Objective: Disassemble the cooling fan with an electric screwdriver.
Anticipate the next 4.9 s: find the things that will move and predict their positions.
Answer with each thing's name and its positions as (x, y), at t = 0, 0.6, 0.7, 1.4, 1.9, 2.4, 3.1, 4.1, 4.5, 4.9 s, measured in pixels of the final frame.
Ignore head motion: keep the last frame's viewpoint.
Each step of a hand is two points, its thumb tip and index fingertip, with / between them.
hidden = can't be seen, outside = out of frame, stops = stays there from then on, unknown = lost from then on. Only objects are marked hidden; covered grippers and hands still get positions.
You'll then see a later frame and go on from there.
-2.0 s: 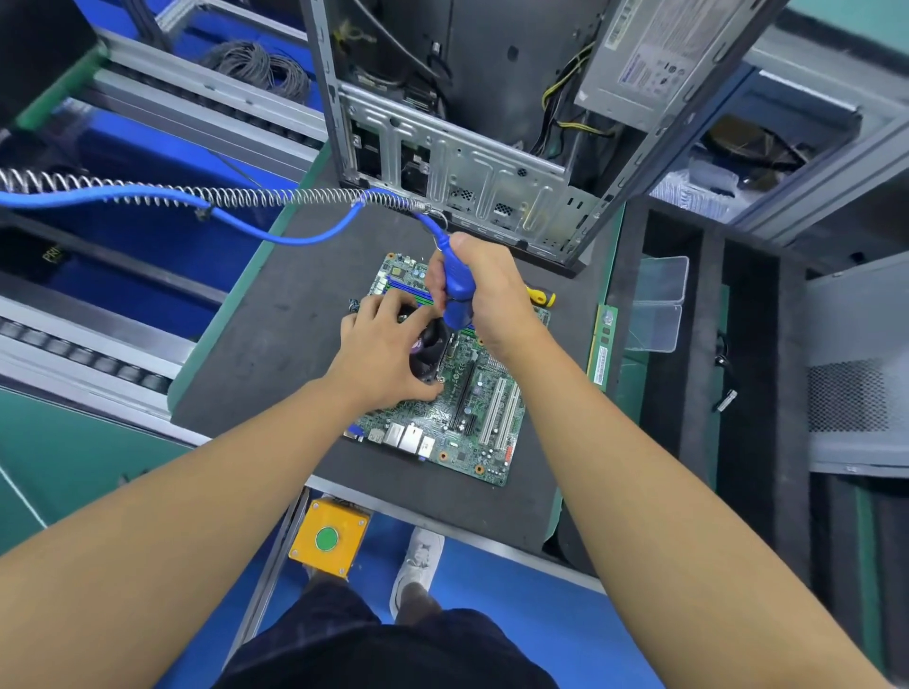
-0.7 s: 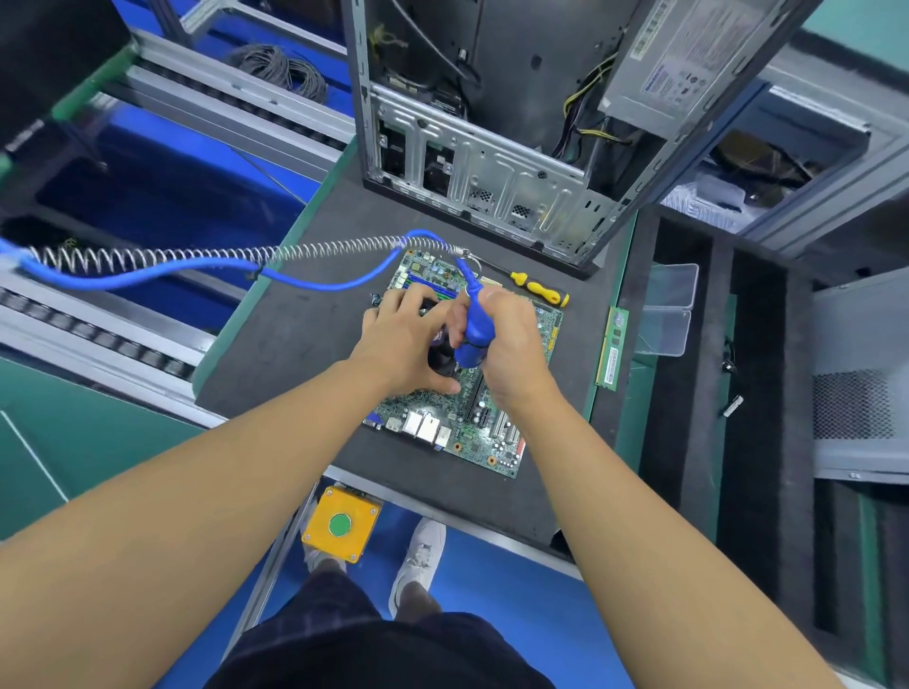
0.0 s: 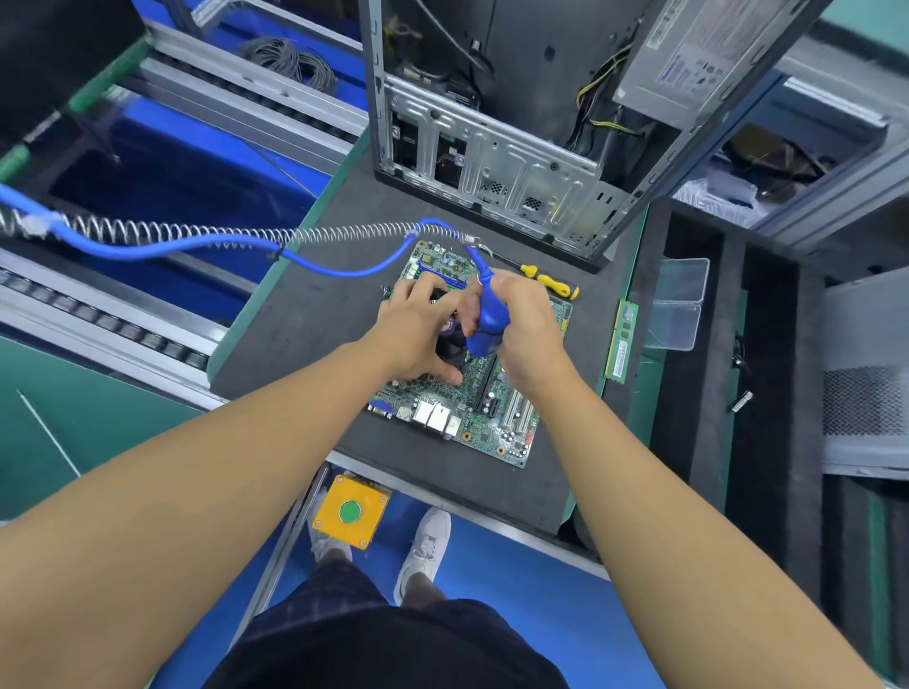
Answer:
blue electric screwdriver: (490, 313) (502, 245) (479, 219) (419, 215) (429, 220) (428, 231) (411, 229) stops
left hand: (459, 384)/(452, 322) (456, 361)/(431, 264) (434, 319)/(407, 271) (403, 282)/(409, 287) (408, 282)/(416, 287) (411, 284)/(413, 293) (409, 283)/(415, 295) (408, 306)/(403, 298) stops
right hand: (484, 283)/(471, 324) (499, 199)/(475, 246) (473, 171)/(450, 219) (415, 177)/(399, 220) (425, 186)/(408, 226) (428, 198)/(408, 233) (408, 195)/(393, 235) (397, 195)/(386, 237) (393, 201)/(386, 234) (401, 204)/(392, 235)

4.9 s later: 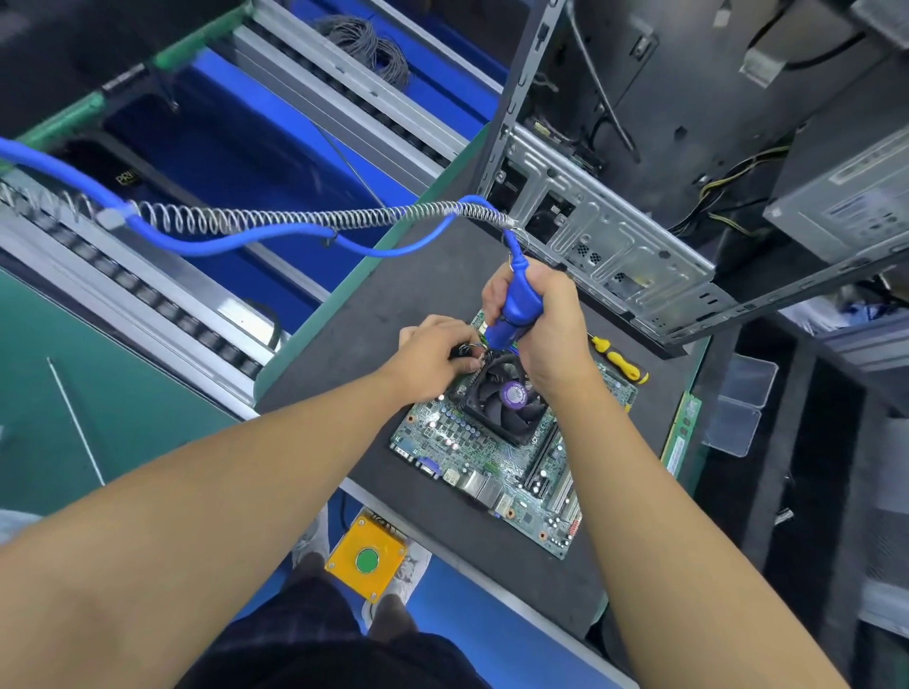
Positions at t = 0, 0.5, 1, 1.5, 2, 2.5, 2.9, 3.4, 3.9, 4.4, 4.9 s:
blue electric screwdriver: (518, 304) (518, 295) (510, 299) (517, 301) (513, 300) (510, 332) (513, 338) (494, 351) (495, 344) (503, 349) (504, 347)
left hand: (476, 360)/(476, 355) (476, 361)/(476, 353) (477, 362)/(476, 356) (482, 357)/(482, 349) (481, 357)/(482, 347) (423, 365)/(444, 337) (455, 401)/(457, 390) stops
right hand: (516, 275)/(498, 305) (521, 265)/(495, 292) (510, 269)/(491, 296) (519, 270)/(497, 298) (515, 264)/(492, 297) (513, 302)/(486, 326) (518, 315)/(497, 331) (494, 330)/(473, 348) (493, 319)/(473, 341) (499, 319)/(482, 346) (500, 317)/(483, 344)

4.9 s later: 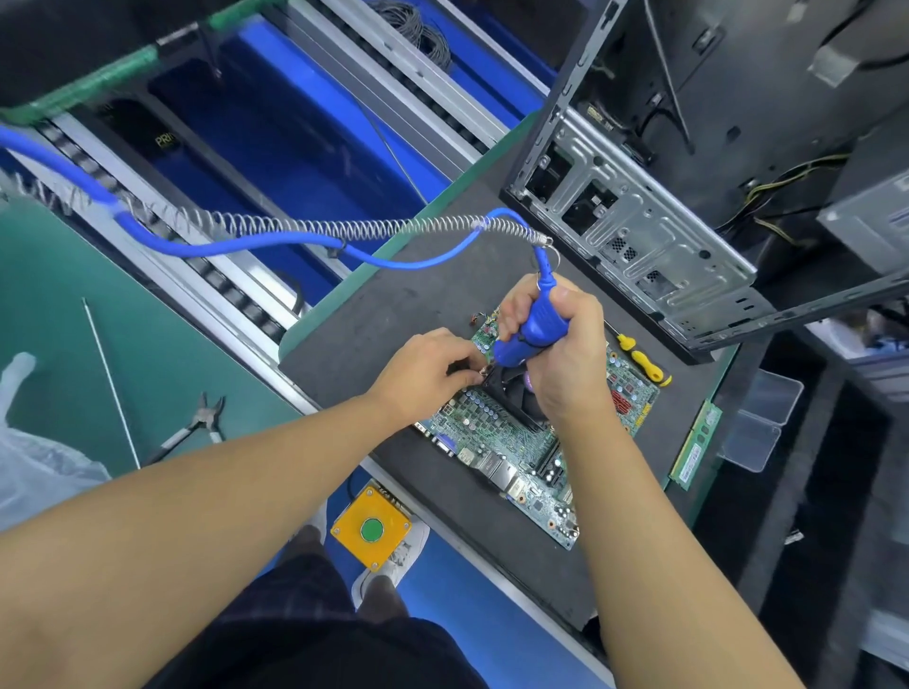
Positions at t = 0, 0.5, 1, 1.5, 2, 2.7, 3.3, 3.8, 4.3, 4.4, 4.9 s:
blue electric screwdriver: (540, 324) (536, 325) (533, 325) (534, 323) (534, 325) (600, 312) (663, 373) (614, 359) (591, 339) (575, 336) (553, 346)
left hand: (479, 377)/(482, 369) (477, 378)/(480, 370) (477, 376)/(478, 371) (476, 384)/(476, 372) (477, 378)/(469, 373) (478, 379)/(472, 372) (472, 375)/(461, 372) (480, 388)/(470, 378) (480, 390)/(484, 381) stops
right hand: (539, 293)/(519, 319) (534, 292)/(517, 318) (533, 292)/(514, 321) (531, 293)/(513, 320) (531, 295)/(516, 320) (609, 272)/(575, 301) (680, 328)/(642, 359) (632, 311)/(595, 348) (604, 293)/(566, 328) (589, 289)/(555, 325) (562, 303)/(534, 334)

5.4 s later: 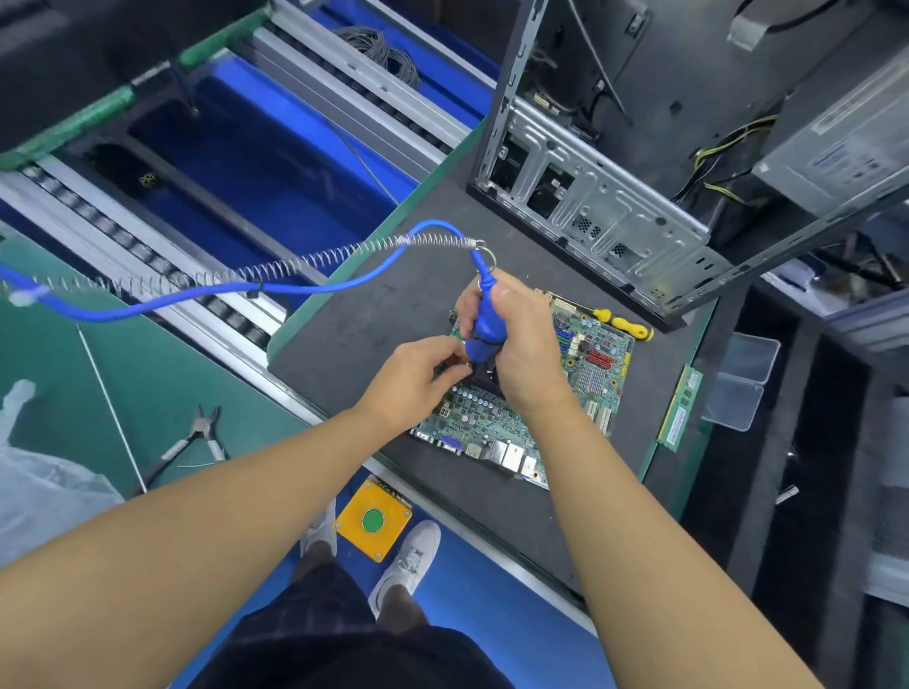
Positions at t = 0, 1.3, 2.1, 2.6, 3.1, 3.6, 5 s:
blue electric screwdriver: (487, 321) (499, 316) (503, 316) (504, 313) (505, 312) (516, 306) (649, 318)
left hand: (461, 367)/(462, 365) (461, 375)/(461, 367) (460, 371)/(462, 366) (459, 370)/(463, 364) (459, 370)/(462, 365) (462, 371)/(465, 366) (531, 418)/(544, 343)
right hand: (488, 284)/(469, 320) (496, 283)/(482, 309) (502, 287)/(487, 310) (501, 285)/(486, 307) (502, 287)/(488, 308) (519, 274)/(498, 298) (662, 285)/(629, 310)

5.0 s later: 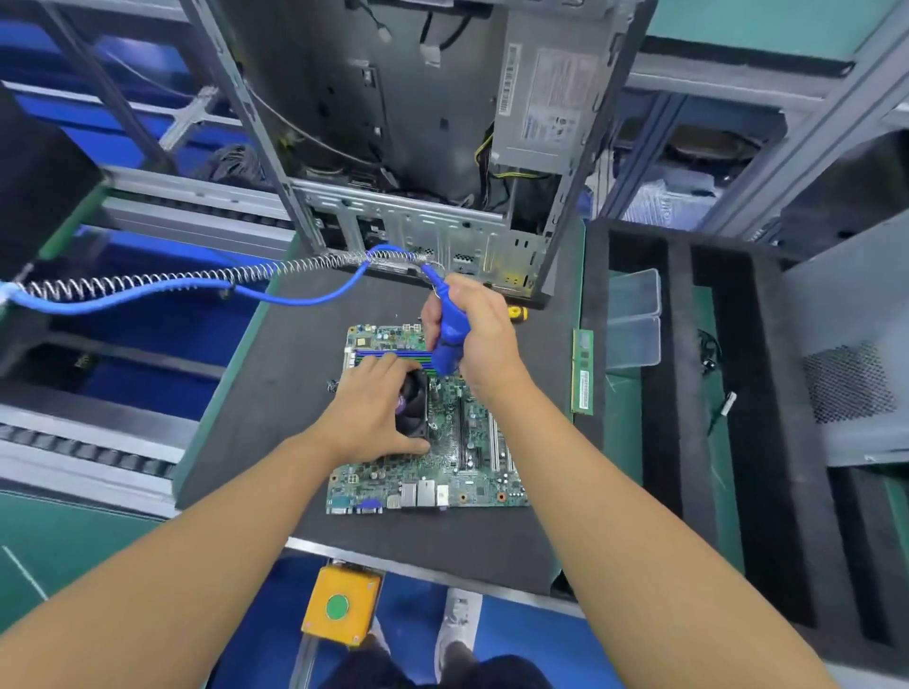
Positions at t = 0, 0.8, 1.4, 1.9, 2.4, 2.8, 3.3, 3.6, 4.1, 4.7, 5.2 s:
blue electric screwdriver: (452, 324) (429, 331) (429, 338) (431, 340) (484, 334) (459, 382) (454, 406) (453, 405) (434, 380) (432, 378) (414, 398)
left hand: (429, 447)/(418, 371) (433, 449)/(418, 370) (436, 454)/(418, 372) (438, 457)/(419, 373) (429, 451)/(415, 374) (420, 466)/(410, 392) (418, 467)/(412, 395) (420, 467)/(410, 395) (422, 471)/(416, 407) (424, 460)/(421, 407) (422, 461)/(410, 434)
right hand: (444, 292)/(434, 323) (422, 305)/(417, 330) (422, 309)/(416, 337) (423, 311)/(417, 339) (476, 291)/(471, 330) (450, 401)/(462, 391) (469, 410)/(465, 408) (467, 413)/(463, 409) (405, 344)/(405, 377) (417, 347)/(412, 377) (397, 372)/(396, 393)

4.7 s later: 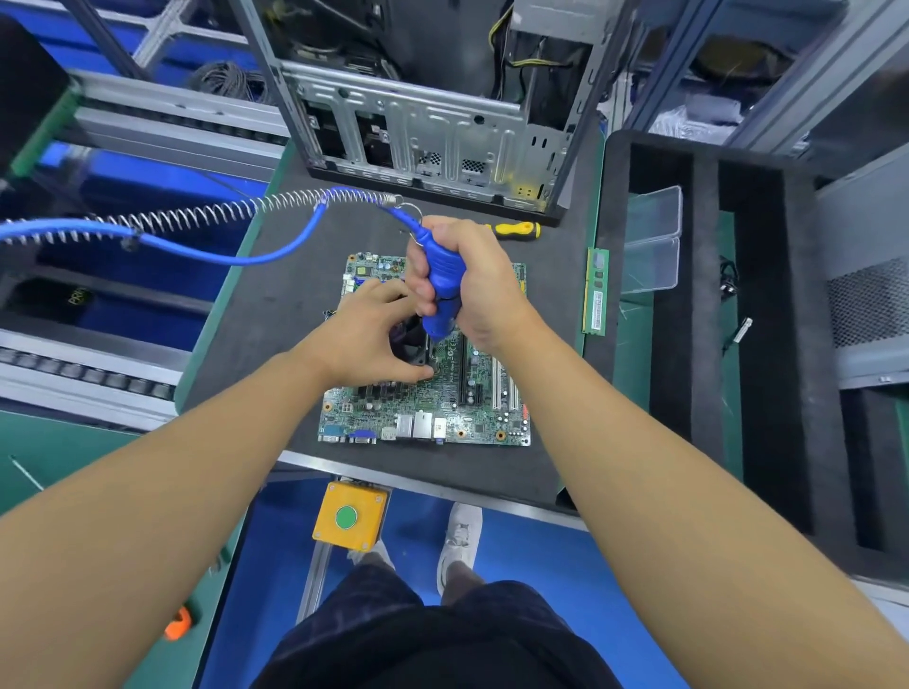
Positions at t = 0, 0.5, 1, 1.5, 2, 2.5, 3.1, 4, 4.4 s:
blue electric screwdriver: (443, 276) (424, 296) (415, 298) (403, 202) (303, 231) (304, 241) (303, 239) (305, 253) (307, 244)
left hand: (432, 372)/(428, 322) (430, 375)/(417, 345) (430, 368)/(422, 355) (387, 376)/(365, 283) (381, 379)/(355, 302) (387, 373)/(366, 299) (389, 371)/(369, 302) (391, 370)/(373, 298) (392, 368)/(373, 290)
right hand: (427, 241)/(421, 273) (406, 267)/(405, 289) (396, 268)/(400, 303) (380, 159)/(381, 204) (278, 198)/(290, 233) (280, 211)/(292, 245) (286, 216)/(290, 245) (287, 228)/(290, 256) (284, 222)/(303, 253)

